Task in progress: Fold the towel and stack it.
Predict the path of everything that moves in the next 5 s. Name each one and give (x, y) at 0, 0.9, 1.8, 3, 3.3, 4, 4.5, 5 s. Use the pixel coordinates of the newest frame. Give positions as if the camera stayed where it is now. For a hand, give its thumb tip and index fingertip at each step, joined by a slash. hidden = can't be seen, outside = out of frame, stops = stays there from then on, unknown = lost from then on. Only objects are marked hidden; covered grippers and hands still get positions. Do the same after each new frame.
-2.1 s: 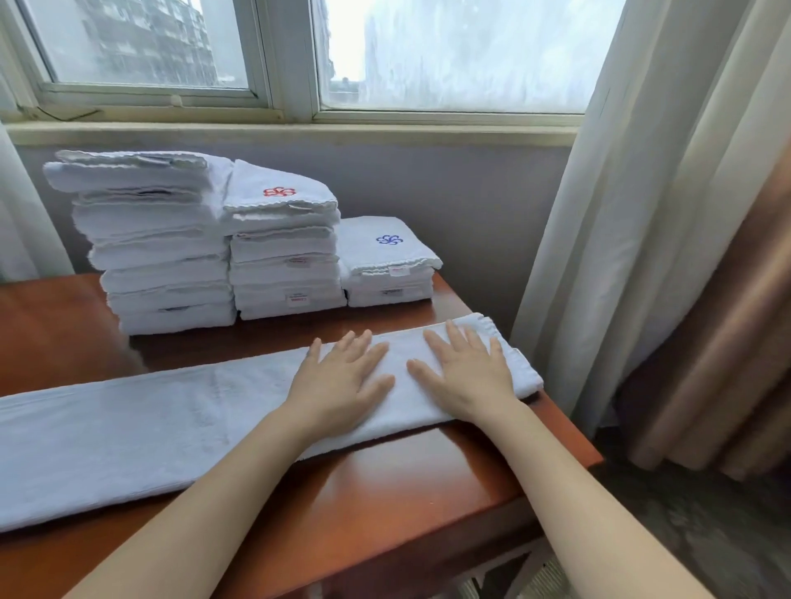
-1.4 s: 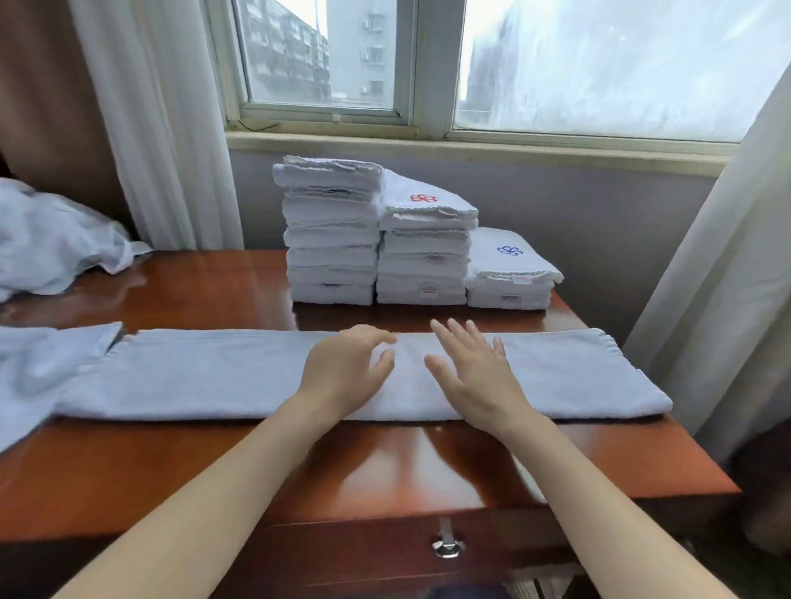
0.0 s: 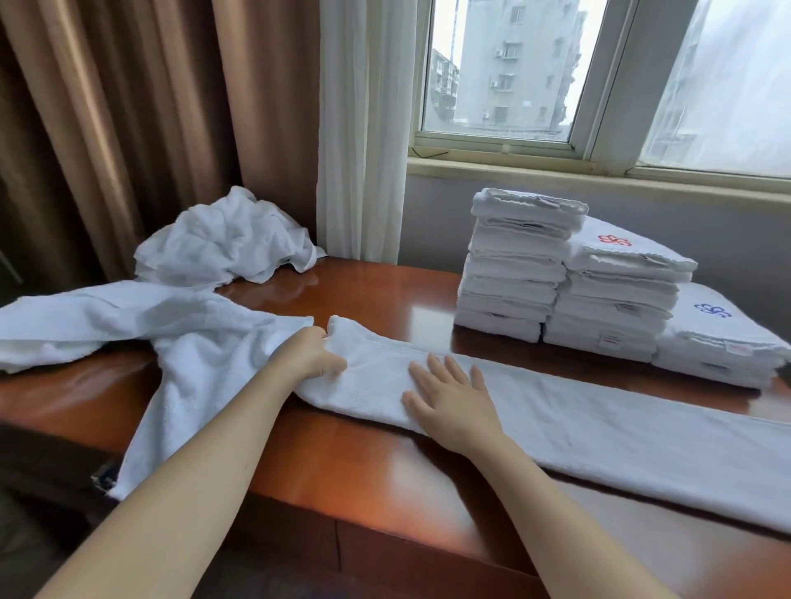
white towel with blue flower logo: (581, 426) (677, 455) (679, 453) (535, 417) (505, 413) (500, 414) (541, 417) (442, 382)
left hand: (339, 364)/(323, 354) (541, 346)/(553, 367) (514, 391)/(506, 359) (428, 373)/(426, 355) (583, 418)/(571, 383) (669, 465)/(663, 424) (634, 295)/(658, 352) (412, 314)/(425, 320)
right hand: (410, 390)/(410, 362) (563, 397)/(549, 378) (535, 406)/(538, 375) (489, 395)/(490, 364) (639, 420)/(645, 391) (729, 469)/(737, 424) (630, 374)/(734, 307) (465, 343)/(458, 286)

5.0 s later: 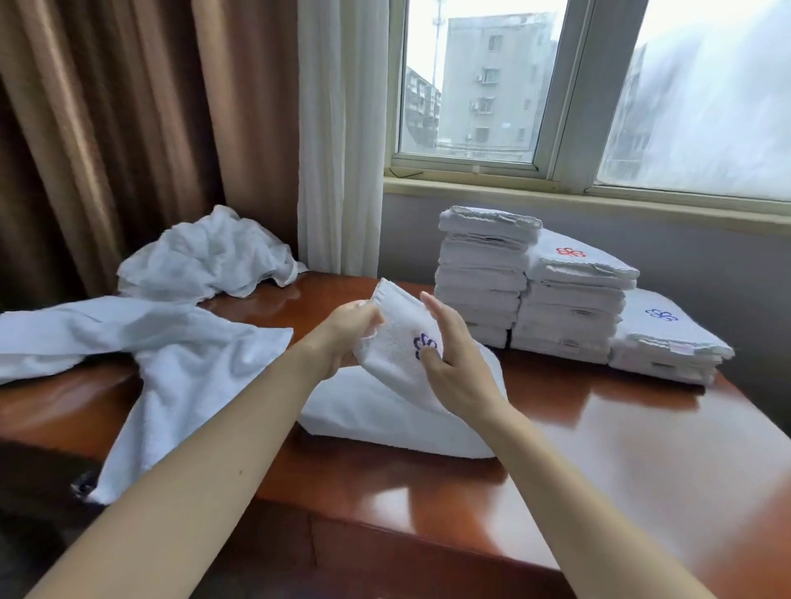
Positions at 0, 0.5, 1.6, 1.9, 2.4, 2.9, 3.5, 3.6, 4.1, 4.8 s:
white towel with blue flower logo: (408, 383) (394, 393) (421, 415) (456, 428) (480, 437) (497, 437) (580, 311) (593, 285) (620, 193) (562, 252)
left hand: (378, 320)/(391, 325) (320, 360)/(336, 345) (394, 390)/(383, 368) (448, 416)/(402, 391) (444, 461)/(444, 395) (446, 463)/(476, 387) (524, 340)/(570, 242) (539, 309)/(586, 214) (578, 198)/(606, 137) (535, 240)/(545, 240)
right hand: (426, 344)/(418, 293) (384, 377)/(395, 366) (484, 382)/(484, 362) (495, 412)/(520, 370) (536, 451)/(532, 394) (569, 473)/(545, 385) (667, 361)/(676, 255) (678, 329)/(688, 225) (686, 206)/(686, 138) (616, 255)/(598, 256)

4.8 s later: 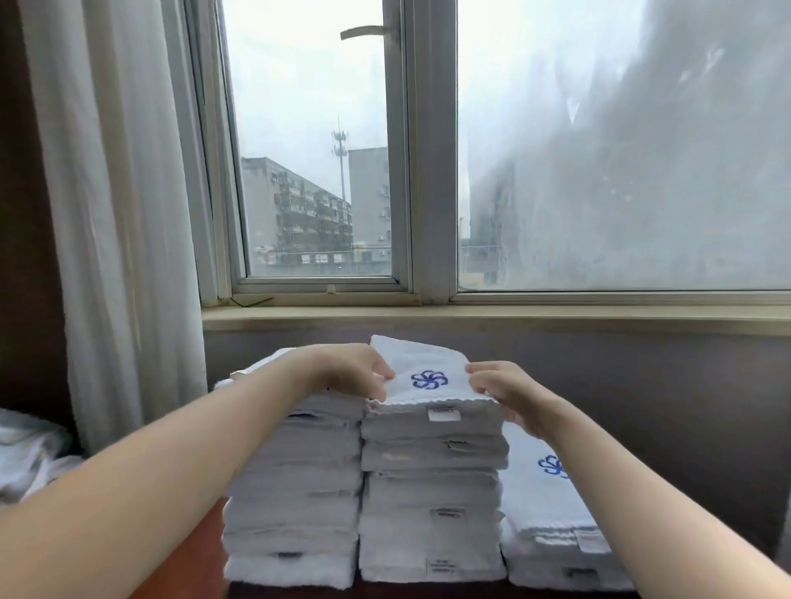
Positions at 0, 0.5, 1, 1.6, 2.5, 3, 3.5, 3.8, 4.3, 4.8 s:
left hand: (374, 396)/(392, 390) (372, 393)/(378, 349) outside outside outside outside outside outside outside outside
right hand: (484, 399)/(467, 396) (444, 397)/(429, 352) outside/(117, 558) outside outside outside (299, 584)/(303, 592) (238, 523)/(253, 508) outside outside

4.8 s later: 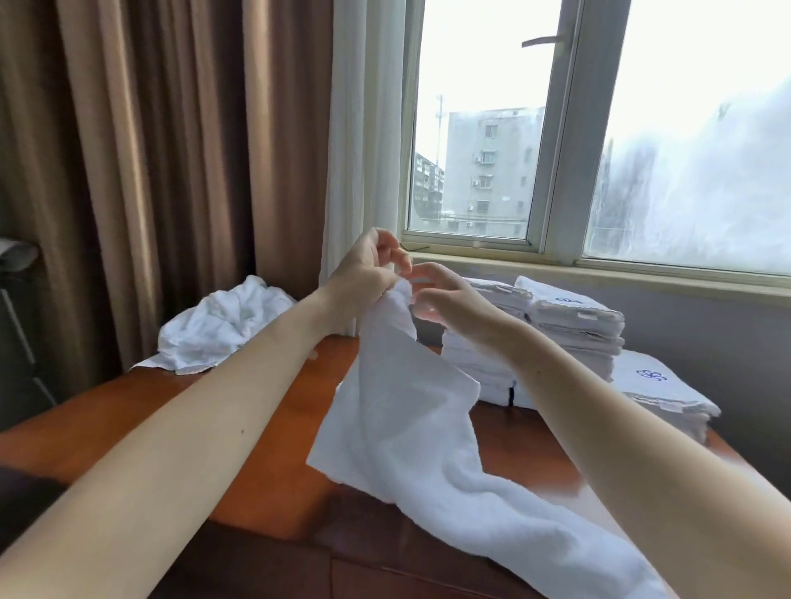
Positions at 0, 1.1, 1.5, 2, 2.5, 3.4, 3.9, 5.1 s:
white towel with red flower logo: (414, 426) (374, 404) (356, 361) (384, 317) (424, 303) (481, 481) (488, 528) (549, 479)
left hand: (390, 285)/(400, 253) (328, 267)/(346, 274) (331, 235)/(339, 228) (332, 209)/(348, 202) (367, 179)/(382, 161) (445, 375)/(445, 346) (474, 421)/(469, 406) (361, 489)/(375, 481)
right hand: (418, 304)/(398, 279) (494, 308)/(486, 312) (492, 251)/(497, 254) (507, 223)/(515, 220) (567, 190)/(566, 186) (576, 393)/(562, 381) (557, 432)/(560, 421) (434, 469)/(429, 470)

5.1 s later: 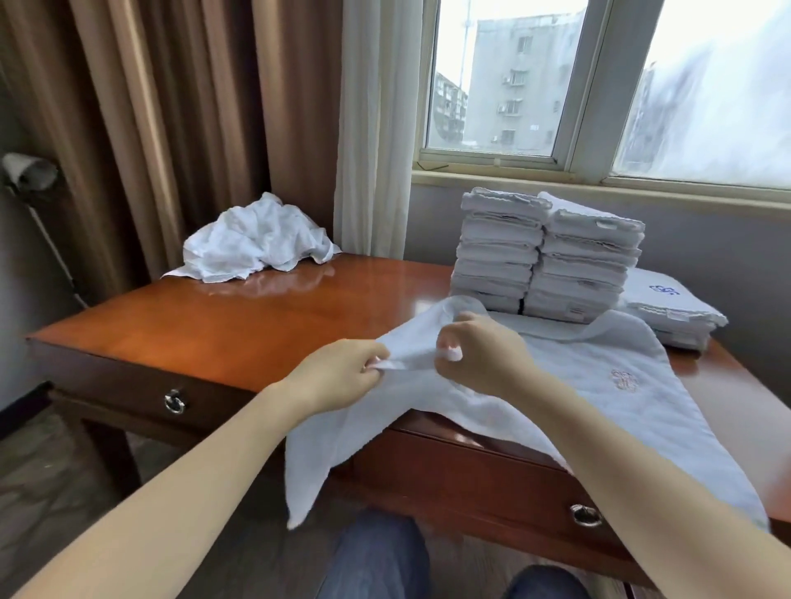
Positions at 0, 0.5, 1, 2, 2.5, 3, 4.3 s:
white towel with red flower logo: (550, 377) (414, 350) (444, 390) (444, 390) (470, 401) (454, 400) (490, 385)
left hand: (377, 366)/(390, 361) (280, 218)/(291, 216) (324, 295)/(330, 279) (535, 335)/(548, 321) (521, 312)/(524, 310) (523, 314)/(526, 312) (616, 385)/(609, 356)
right hand: (444, 352)/(439, 354) (367, 210)/(360, 208) (370, 297)/(362, 266) (603, 339)/(569, 315) (613, 315)/(612, 318) (627, 316)/(630, 317) (656, 384)/(657, 363)

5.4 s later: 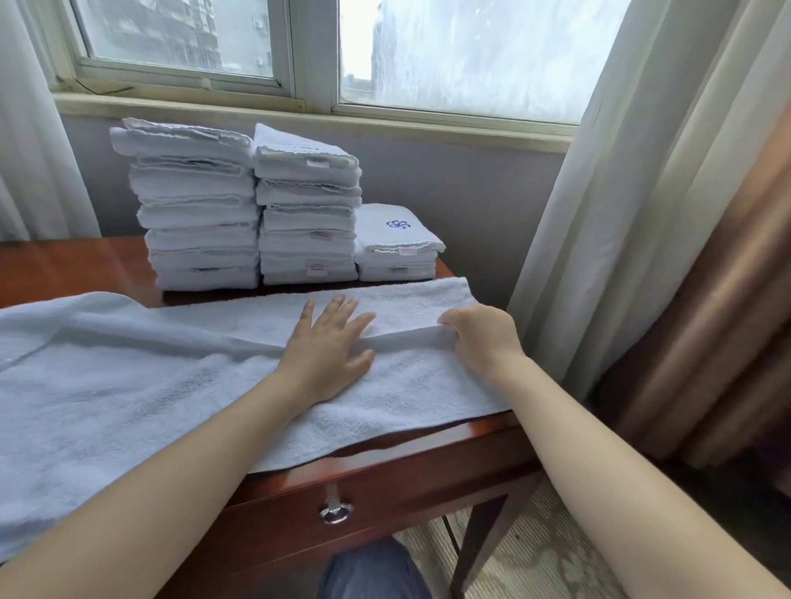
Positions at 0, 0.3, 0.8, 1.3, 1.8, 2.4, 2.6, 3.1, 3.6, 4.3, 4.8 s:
white towel with red flower logo: (235, 383) (226, 382) (233, 391) (233, 391) (150, 379) (62, 399) (32, 403) (13, 412) (53, 422) (40, 424) (40, 424)
left hand: (372, 348)/(372, 306) (373, 347)/(375, 313) (307, 331)/(313, 313) (52, 367)/(71, 348) outside outside outside outside outside (122, 341)/(129, 324) (128, 355)/(120, 322)
right hand: (468, 325)/(440, 320) (475, 328)/(453, 325) (356, 323)/(340, 311) (116, 336)/(94, 322) (3, 354)/(10, 352) outside outside outside (58, 384)/(14, 374) (196, 333)/(185, 312) (162, 364)/(184, 322)

